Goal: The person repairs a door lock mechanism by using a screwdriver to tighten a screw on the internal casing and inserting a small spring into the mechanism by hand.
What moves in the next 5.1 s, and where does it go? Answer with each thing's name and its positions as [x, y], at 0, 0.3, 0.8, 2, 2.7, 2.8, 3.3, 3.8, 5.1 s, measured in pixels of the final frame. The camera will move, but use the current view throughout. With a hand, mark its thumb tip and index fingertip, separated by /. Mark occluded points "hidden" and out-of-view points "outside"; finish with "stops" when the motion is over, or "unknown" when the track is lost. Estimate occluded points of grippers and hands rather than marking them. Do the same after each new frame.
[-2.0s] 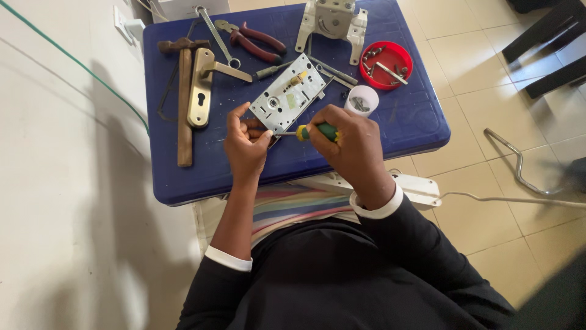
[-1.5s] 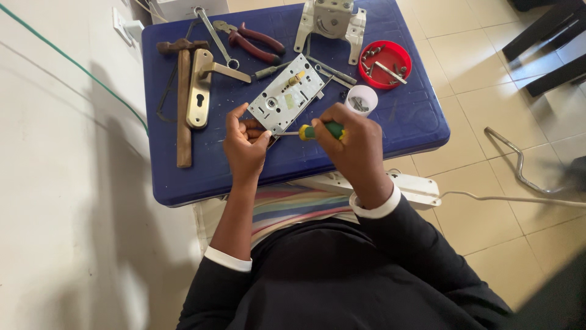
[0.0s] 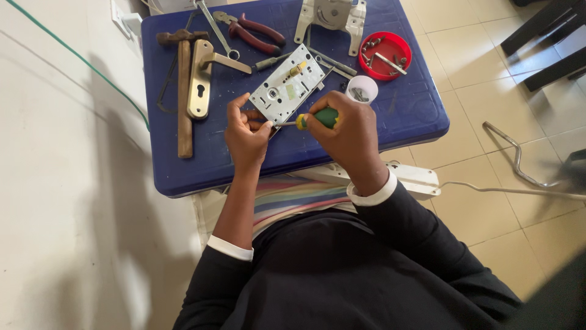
green and yellow screwdriver: [309, 120] [313, 120] [305, 131] [319, 123] [400, 87] [397, 90] [382, 87] [339, 112] [318, 123]
right hand: [306, 117]/[315, 112] [307, 121]/[321, 114] [302, 134]/[313, 124] [320, 132]/[328, 115] [399, 104]/[409, 87] [397, 108]/[407, 90] [382, 104]/[391, 87] [349, 130]/[345, 106] [328, 137]/[322, 116]

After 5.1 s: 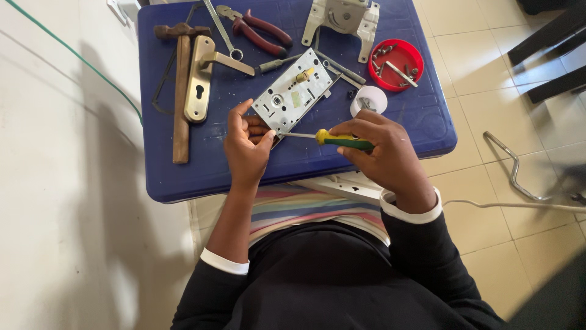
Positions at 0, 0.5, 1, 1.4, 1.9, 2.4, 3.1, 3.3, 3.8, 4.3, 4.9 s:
silver mortise lock body: [292, 91] [293, 90] [294, 93] [299, 93] [301, 94] [296, 92] [297, 91] [298, 93] [297, 94] [294, 110] [292, 112]
green and yellow screwdriver: [330, 138] [324, 142] [302, 152] [312, 152] [322, 154] [407, 81] [385, 90] [386, 91] [393, 86] stops
left hand: [272, 130]/[252, 100] [272, 131]/[252, 101] [273, 132]/[252, 102] [275, 131]/[256, 101] [276, 131]/[258, 100] [275, 130]/[252, 98] [277, 121]/[253, 102] [277, 118]/[256, 102] [270, 120]/[250, 102] [241, 109]/[234, 84] [205, 102]/[241, 83]
right hand: [339, 153]/[334, 131] [327, 151]/[328, 135] [310, 168]/[314, 156] [311, 164]/[325, 154] [316, 161]/[333, 151] [404, 99]/[414, 83] [382, 103]/[393, 88] [384, 108]/[395, 90] [383, 103]/[393, 88] [343, 116]/[355, 78] [337, 120]/[327, 116]

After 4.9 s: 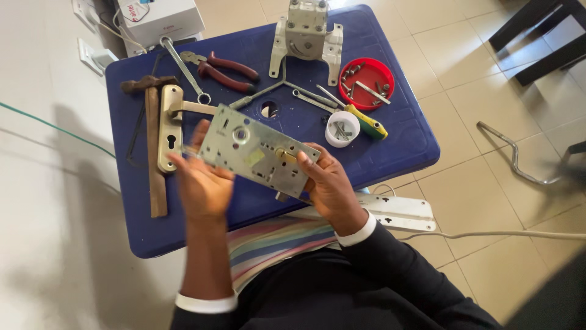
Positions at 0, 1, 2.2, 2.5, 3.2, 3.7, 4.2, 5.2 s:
silver mortise lock body: [259, 152] [258, 136] [254, 138] [255, 140] [259, 139] stops
left hand: [166, 158]/[205, 129] [275, 157]/[266, 133] [274, 159]/[267, 135] [273, 159]/[267, 136] [275, 159]/[268, 137] [276, 166]/[264, 141] [278, 166]/[265, 142] [281, 167]/[265, 143]
right hand: [304, 154]/[296, 149] [356, 129]/[355, 122] [332, 138]/[330, 132] [327, 141]/[323, 137] [326, 136]/[326, 132] [306, 166]/[307, 157] stops

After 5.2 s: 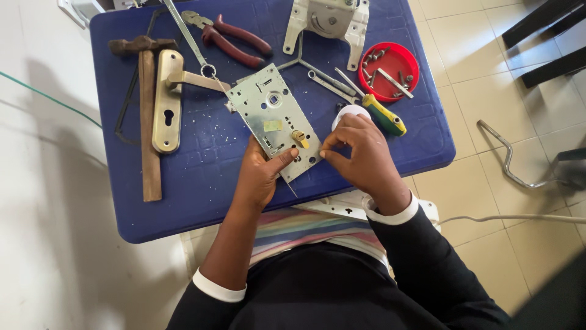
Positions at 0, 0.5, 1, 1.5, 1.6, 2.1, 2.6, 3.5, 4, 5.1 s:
green and yellow screwdriver: [375, 105] [375, 105] [375, 105] [375, 105] [375, 105] [375, 105] [375, 105] [375, 105] [375, 105] [398, 97]
small metal screw: [320, 153] [349, 134] [319, 149] [320, 147] [320, 147] [318, 148] [319, 149] [318, 150] [316, 150] hidden
left hand: [295, 152]/[278, 125] [292, 150]/[277, 124] [293, 148]/[276, 123] [292, 147]/[276, 122] [293, 148]/[276, 122] [293, 148]/[276, 122] [293, 147]/[276, 121] [293, 148]/[276, 122] [292, 148]/[276, 123] [289, 142]/[274, 117]
right hand: [324, 154]/[329, 149] [354, 137]/[356, 129] [323, 157]/[324, 145] [322, 156]/[324, 145] [324, 155]/[326, 143] [321, 154]/[324, 146] [320, 156]/[324, 147] [318, 154]/[323, 147] [318, 155]/[323, 147] [403, 119]/[410, 98]

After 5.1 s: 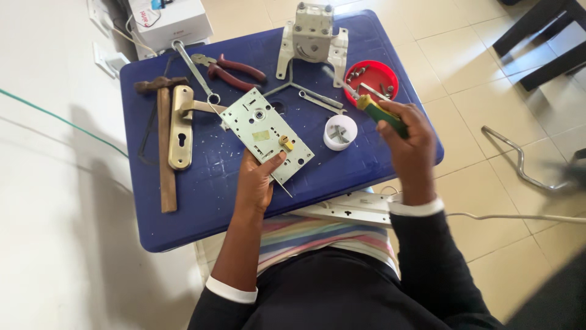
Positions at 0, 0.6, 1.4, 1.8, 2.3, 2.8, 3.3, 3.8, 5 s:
silver mortise lock body: [267, 136] [244, 128] [242, 129] [242, 129] [242, 128] [245, 125] stops
green and yellow screwdriver: [371, 107] [336, 149] [330, 150] [330, 151] [328, 150] [321, 149] [327, 142] [326, 148] [328, 140]
left hand: [283, 155]/[269, 136] [263, 149]/[244, 129] [263, 151]/[242, 131] [262, 150]/[242, 131] [262, 150]/[243, 131] [264, 148]/[248, 130] stops
right hand: [379, 126]/[382, 107] [352, 160]/[349, 143] [346, 161]/[344, 145] [347, 161]/[344, 145] [345, 160]/[342, 144] [331, 159]/[333, 141] [334, 142]/[344, 119] [335, 159]/[337, 136] [340, 145]/[341, 131]

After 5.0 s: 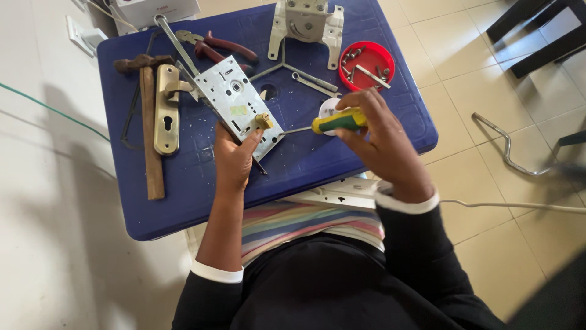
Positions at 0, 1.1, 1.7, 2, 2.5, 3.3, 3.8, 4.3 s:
green and yellow screwdriver: [327, 124] [328, 124] [328, 122] [328, 123] [329, 123] [318, 189] [307, 255] [336, 130]
right hand: [340, 129]/[340, 114] [339, 129]/[346, 92] [330, 127]/[340, 94] [334, 130]/[343, 94] [337, 119]/[349, 103] [317, 279]/[311, 264] [338, 289]/[318, 258] [341, 136]/[352, 117]

